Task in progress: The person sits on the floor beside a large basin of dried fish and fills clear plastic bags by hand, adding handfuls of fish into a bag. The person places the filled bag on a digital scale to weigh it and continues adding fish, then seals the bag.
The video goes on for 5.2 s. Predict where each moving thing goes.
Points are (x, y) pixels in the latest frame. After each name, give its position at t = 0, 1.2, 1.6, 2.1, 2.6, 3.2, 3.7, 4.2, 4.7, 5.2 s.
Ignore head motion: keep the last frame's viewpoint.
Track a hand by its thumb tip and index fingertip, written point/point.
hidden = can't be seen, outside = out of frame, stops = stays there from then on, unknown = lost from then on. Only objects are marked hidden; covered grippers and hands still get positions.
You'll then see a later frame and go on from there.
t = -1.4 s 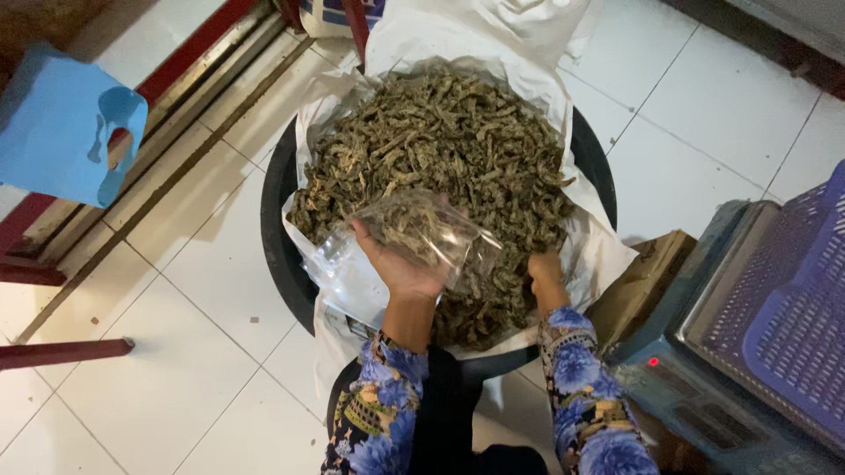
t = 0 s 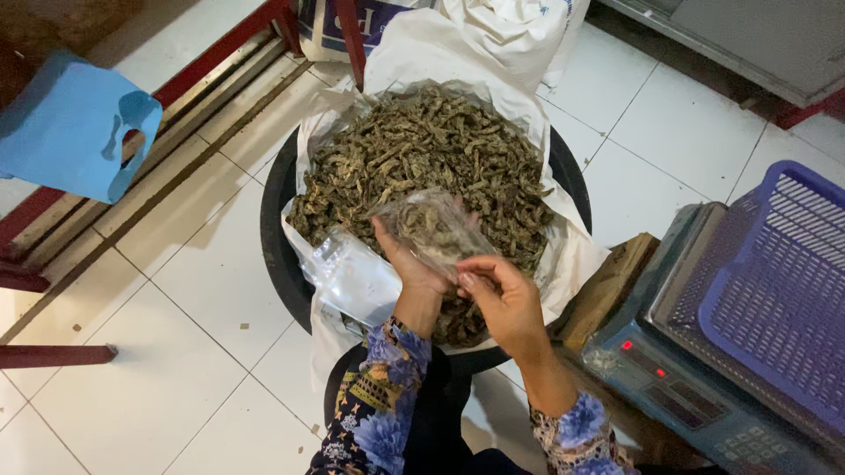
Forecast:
clear plastic bag of dried fish: (429, 232) (411, 215) (417, 215) (454, 215) (451, 221) (439, 215) (450, 220) (465, 224) (472, 226) (455, 222)
dried fish piece: hidden hidden (488, 257) (481, 220) hidden hidden hidden hidden hidden hidden
dried fish piece: hidden hidden hidden hidden hidden (466, 291) (529, 263) (494, 234) hidden hidden
left hand: (374, 219)/(439, 193) (367, 204)/(391, 187) (370, 200)/(395, 190) (421, 203)/(437, 197) (424, 209)/(443, 210) (393, 207)/(410, 205) (417, 204)/(431, 200) (441, 211)/(438, 207) (446, 215)/(449, 215) (434, 221)/(444, 219)
right hand: (468, 275)/(462, 265) (450, 271)/(453, 250) (492, 271)/(498, 256) (490, 234)/(501, 220) (486, 233)/(470, 220) (468, 293)/(478, 285) (553, 274)/(552, 260) (519, 251)/(516, 235) (535, 254)/(538, 244) (507, 252)/(509, 244)

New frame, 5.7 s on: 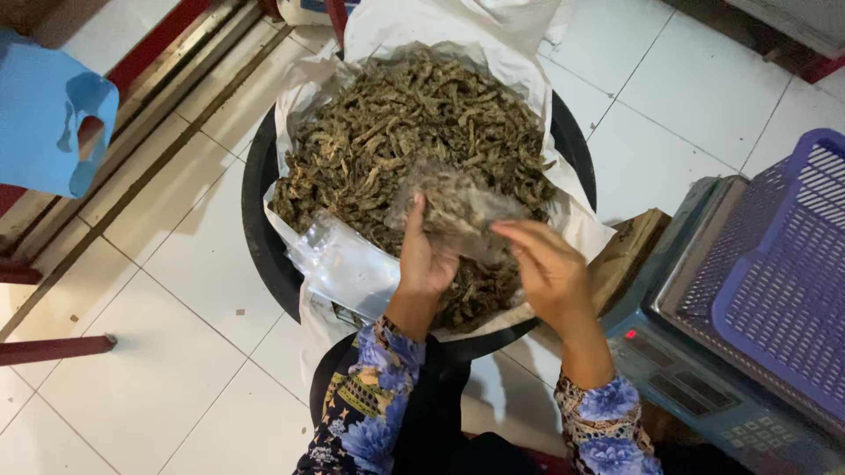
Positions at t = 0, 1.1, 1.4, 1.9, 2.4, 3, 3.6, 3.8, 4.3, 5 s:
clear plastic bag of dried fish: (457, 210) (456, 202) (474, 207) (488, 219) (603, 329) outside outside outside stops
dried fish piece: hidden (545, 234) (507, 232) hidden hidden hidden hidden hidden hidden hidden
left hand: (416, 198)/(442, 196) (422, 196)/(452, 187) (446, 207)/(462, 199) (472, 215)/(475, 209) (571, 288)/(615, 298) (789, 278)/(781, 286) (780, 269)/(788, 242) (708, 285)/(717, 255) (511, 223)/(498, 205) (408, 222)/(395, 215)
right hand: (522, 247)/(507, 228) (572, 260)/(578, 256) (524, 248)/(524, 237) (533, 289)/(519, 265) outside/(643, 461) outside outside outside outside (477, 277)/(476, 255)

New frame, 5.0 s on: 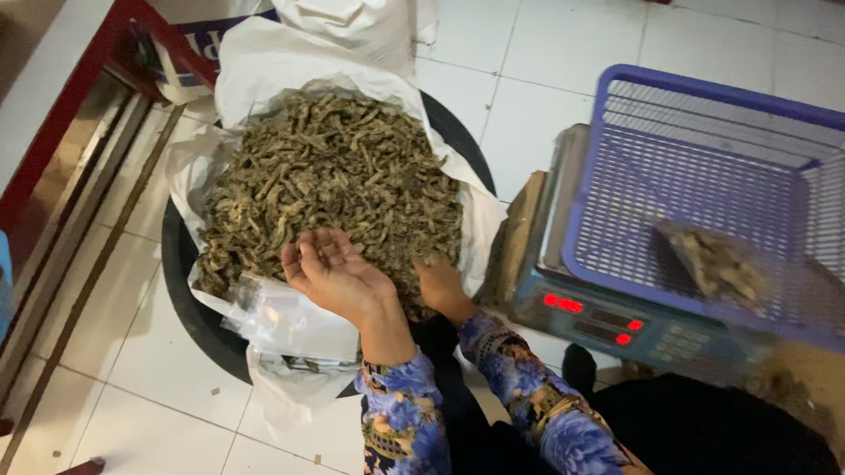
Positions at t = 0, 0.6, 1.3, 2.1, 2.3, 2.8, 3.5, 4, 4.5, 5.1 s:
dried fish piece: hidden (432, 263) (763, 325) hidden hidden hidden hidden hidden hidden hidden
left hand: (304, 250)/(293, 247) (300, 250)/(292, 245) (346, 229)/(341, 224) (339, 231)/(336, 223) (325, 236)/(324, 228) (307, 241)/(309, 233) (271, 268)/(275, 264) (270, 268)/(276, 264) (295, 245)/(307, 244) (306, 234)/(318, 234)
right hand: (417, 275)/(410, 255) (429, 273)/(436, 261) (782, 350)/(807, 343) (803, 368)/(803, 350) (709, 398)/(711, 393) (440, 322)/(432, 308) (402, 256)/(401, 233) (399, 257)/(402, 247) (713, 385)/(742, 371) (806, 381)/(833, 365)

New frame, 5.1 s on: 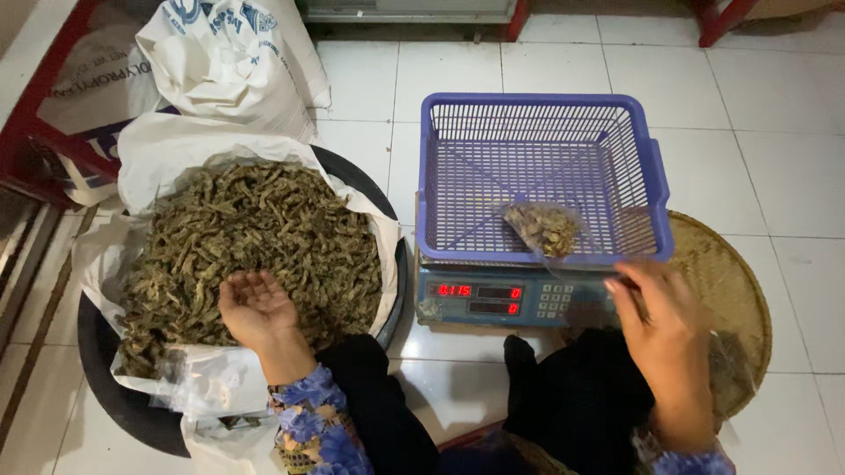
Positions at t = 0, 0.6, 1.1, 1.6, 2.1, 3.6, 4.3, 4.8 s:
clear plastic bag of dried fish: (545, 228) (545, 228) (566, 237) (787, 342) (656, 336) hidden hidden hidden
clear plastic bag: hidden hidden hidden hidden hidden (228, 359) (234, 362) (271, 306)
left hand: (222, 287)/(234, 284) (233, 277)/(243, 273) (232, 271)/(248, 272) (216, 280)/(231, 276) (207, 287)/(222, 280) (288, 359)/(249, 352) (253, 363)/(249, 366) (259, 313)/(250, 307)
right hand: (610, 282)/(620, 264) (599, 254)/(626, 226) (631, 216)/(635, 216) outside (668, 324)/(676, 318) (611, 299)/(617, 292) (622, 298)/(629, 291) (564, 290)/(572, 282)

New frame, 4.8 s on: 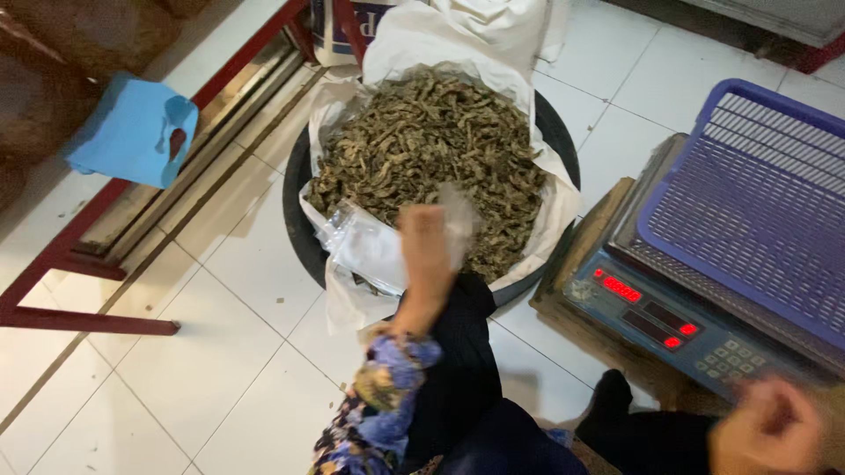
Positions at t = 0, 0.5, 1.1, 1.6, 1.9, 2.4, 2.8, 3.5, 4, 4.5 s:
clear plastic bag: (452, 224) (491, 217) (539, 209) (577, 231) (567, 245) (517, 234) (496, 208) (328, 212) (327, 211) (356, 192)
left hand: (441, 224)/(438, 215) (555, 260)/(554, 252) (568, 262)/(559, 261) (572, 288)/(558, 289) (552, 282)/(536, 253) (490, 211)/(501, 195) (457, 191)/(465, 155) (257, 217)/(300, 190) (257, 213)/(303, 189) (279, 201)/(321, 177)
right hand: (755, 387)/(772, 385) (540, 243)/(541, 233) (571, 283)/(575, 253) (585, 256)/(591, 229) (578, 277)/(569, 245) (531, 301)/(529, 263) (500, 262)/(485, 230) (450, 184)/(448, 170) (388, 192)/(380, 184) (444, 202)/(449, 201)

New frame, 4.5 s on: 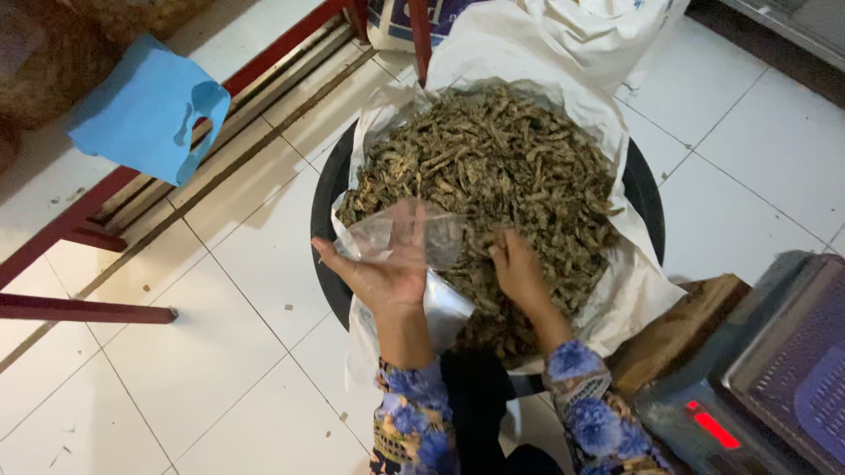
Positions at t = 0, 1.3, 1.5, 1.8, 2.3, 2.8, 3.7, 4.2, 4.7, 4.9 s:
clear plastic bag: (403, 235) (463, 226) (498, 232) (517, 243) (517, 247) (515, 252) (513, 247) (444, 256) (429, 252) (456, 260)
handful of dried fish: hidden (594, 245) (660, 259) (606, 277) (625, 271) (579, 287) (515, 252) (447, 249) (430, 242) (448, 250)
dried fish piece: hidden hidden hidden hidden hidden hidden hidden hidden (533, 283) (557, 353)
left hand: (315, 244)/(364, 209) (388, 218)/(424, 201) (429, 221)/(463, 225) (452, 222)/(499, 217) (450, 220)/(501, 213) (449, 219)/(506, 223) (450, 223)/(505, 221) (369, 232)/(431, 201) (362, 231)/(415, 202) (382, 230)/(427, 194)
right hand: (494, 246)/(498, 243) (597, 259)/(630, 223) (660, 267)/(701, 241) (605, 284)/(642, 263) (630, 284)/(671, 260) (586, 296)/(608, 262) (568, 304)/(572, 271) (535, 250)/(540, 236) (561, 298)/(559, 286) (608, 378)/(614, 356)

